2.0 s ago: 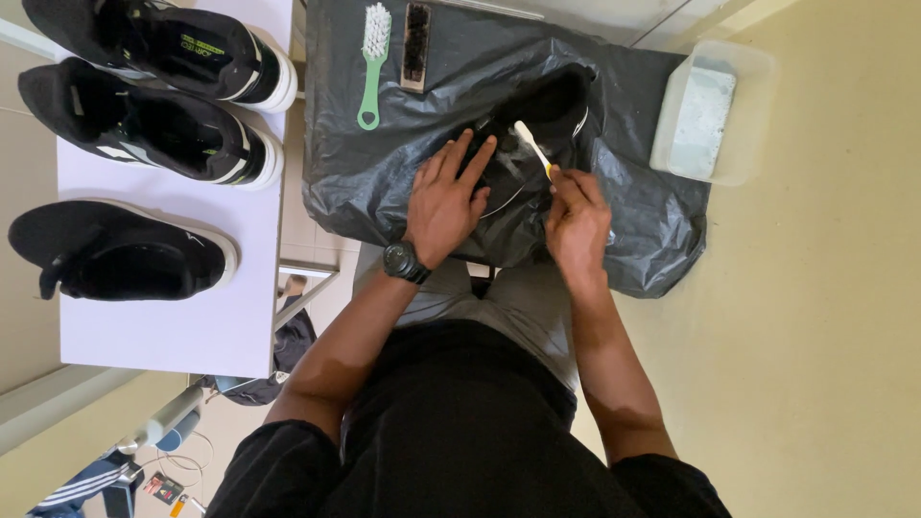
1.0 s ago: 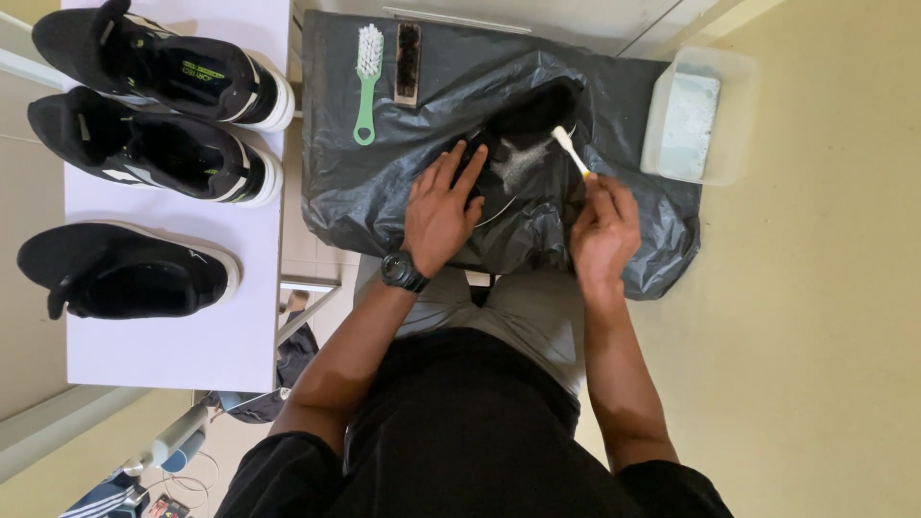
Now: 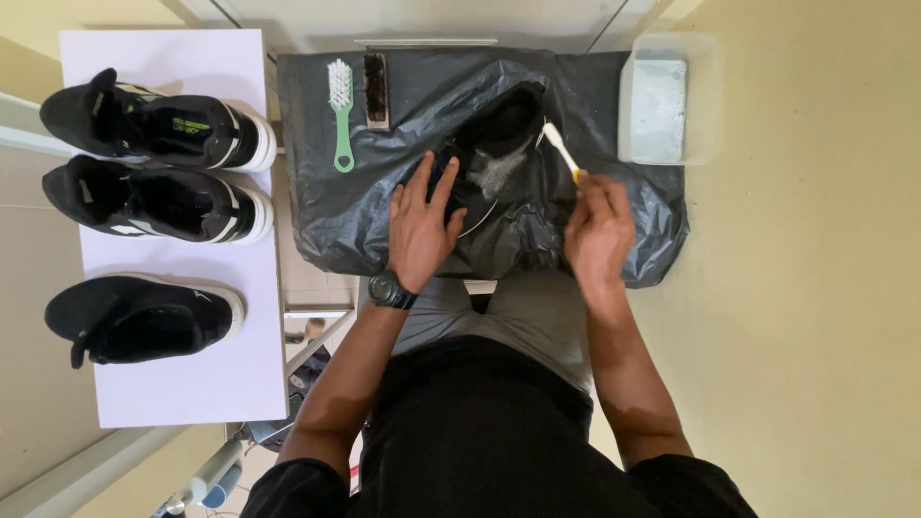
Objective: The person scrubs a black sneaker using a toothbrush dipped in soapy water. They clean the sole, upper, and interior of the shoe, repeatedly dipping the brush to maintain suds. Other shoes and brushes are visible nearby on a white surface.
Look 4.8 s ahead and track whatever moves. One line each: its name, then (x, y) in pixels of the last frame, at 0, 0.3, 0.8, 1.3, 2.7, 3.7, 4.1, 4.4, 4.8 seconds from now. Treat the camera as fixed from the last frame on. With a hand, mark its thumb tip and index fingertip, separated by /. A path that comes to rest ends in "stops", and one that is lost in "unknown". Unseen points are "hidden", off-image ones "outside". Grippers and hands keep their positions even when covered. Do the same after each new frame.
white and yellow toothbrush: (570, 161) (672, 117) (672, 113) (681, 153) (514, 180) (513, 178) (504, 188) (527, 171) (546, 160)
left hand: (459, 210)/(455, 161) (479, 186)/(475, 144) (490, 160)/(476, 152) (479, 153)/(472, 155) (468, 151)/(473, 158) (466, 150)/(472, 159) (463, 150)/(470, 159) (465, 152)/(470, 160) (480, 152)/(477, 159)
right hand: (587, 193)/(579, 178) (688, 161)/(680, 138) (693, 150)/(683, 129) (676, 197)/(687, 170) (534, 211)/(521, 190) (526, 211)/(517, 190) (519, 215)/(507, 197) (542, 201)/(531, 182) (559, 192)/(549, 169)

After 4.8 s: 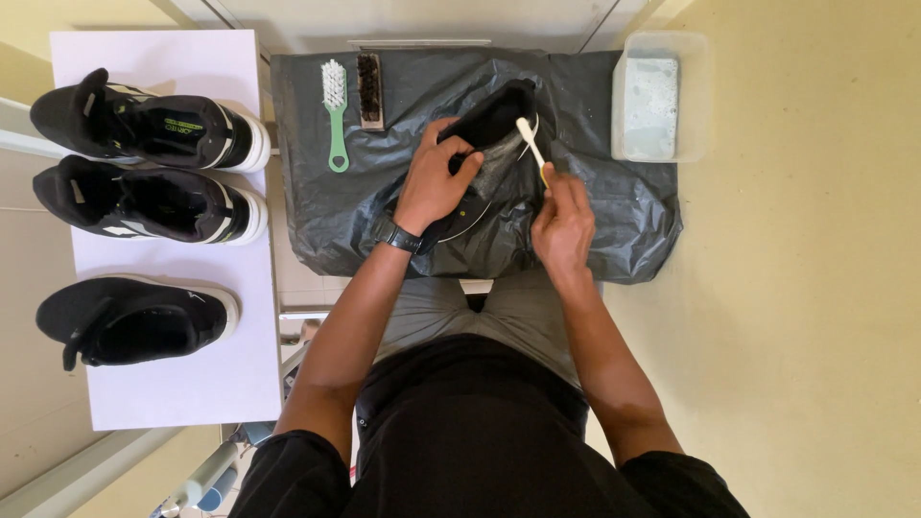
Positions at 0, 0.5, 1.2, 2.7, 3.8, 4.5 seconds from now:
white and yellow toothbrush: (540, 160) (518, 198) (532, 173) (494, 228) (503, 227) (501, 220)
right hand: (553, 191)/(543, 169) (533, 226)/(523, 205) (544, 206)/(536, 184) (515, 252)/(497, 238) (524, 253)/(509, 237) (520, 250)/(506, 229)

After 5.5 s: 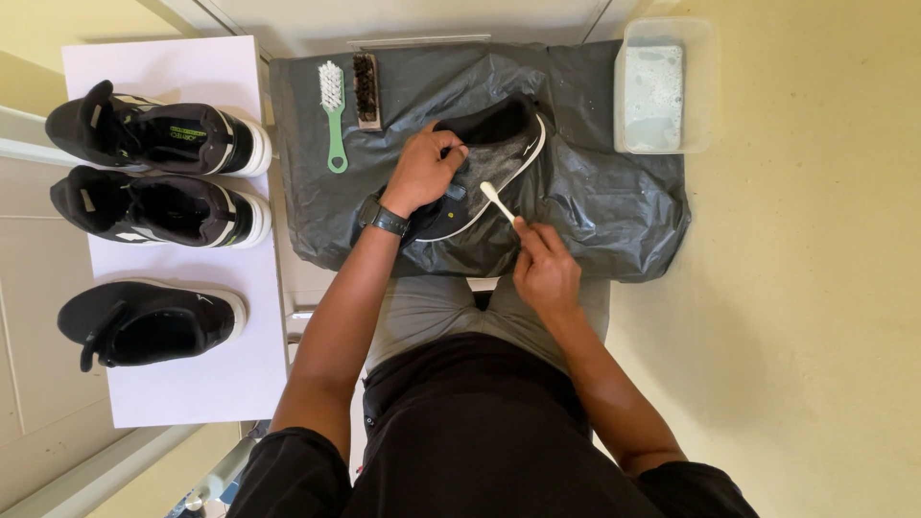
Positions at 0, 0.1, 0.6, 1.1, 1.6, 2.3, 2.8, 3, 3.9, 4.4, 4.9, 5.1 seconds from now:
white and yellow toothbrush: (508, 214) (500, 226) (567, 164) (558, 156) (545, 163) (677, 103) (662, 104) (665, 105) (662, 158) (552, 161) stops
left hand: (464, 146)/(469, 154) (466, 146)/(473, 152) (508, 112)/(540, 91) (509, 105)/(517, 111) (495, 114)/(498, 129) (525, 160)/(515, 123) (517, 155)/(511, 133) (515, 153)/(511, 134) (513, 158)/(509, 136) (515, 160)/(510, 122) (513, 161)/(508, 112) (513, 159)/(507, 108)
right hand: (528, 244)/(513, 223) (523, 252)/(506, 232) (566, 200)/(570, 172) (568, 188)/(563, 164) (559, 197)/(553, 171) (687, 146)/(682, 124) (677, 137)/(671, 124) (678, 137)/(672, 122) (666, 194)/(668, 174) (565, 195)/(554, 171) stops

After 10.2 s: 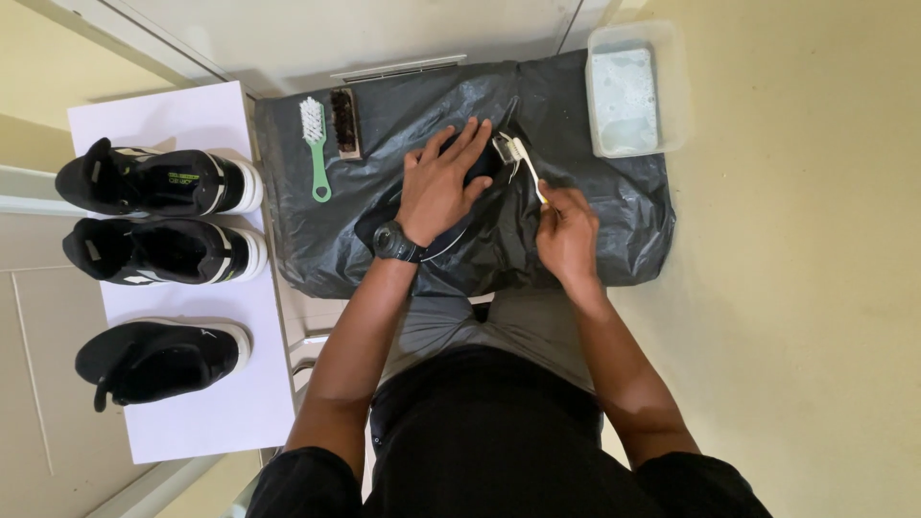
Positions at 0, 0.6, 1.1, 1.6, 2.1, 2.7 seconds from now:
white and yellow toothbrush: (534, 176) (521, 177) (533, 173) (520, 189) (530, 192) (512, 198)
right hand: (546, 207)/(536, 189) (534, 210)/(523, 190) (545, 207)/(535, 185) (530, 225)/(524, 208) (537, 226)/(532, 207) (506, 234)/(509, 219)

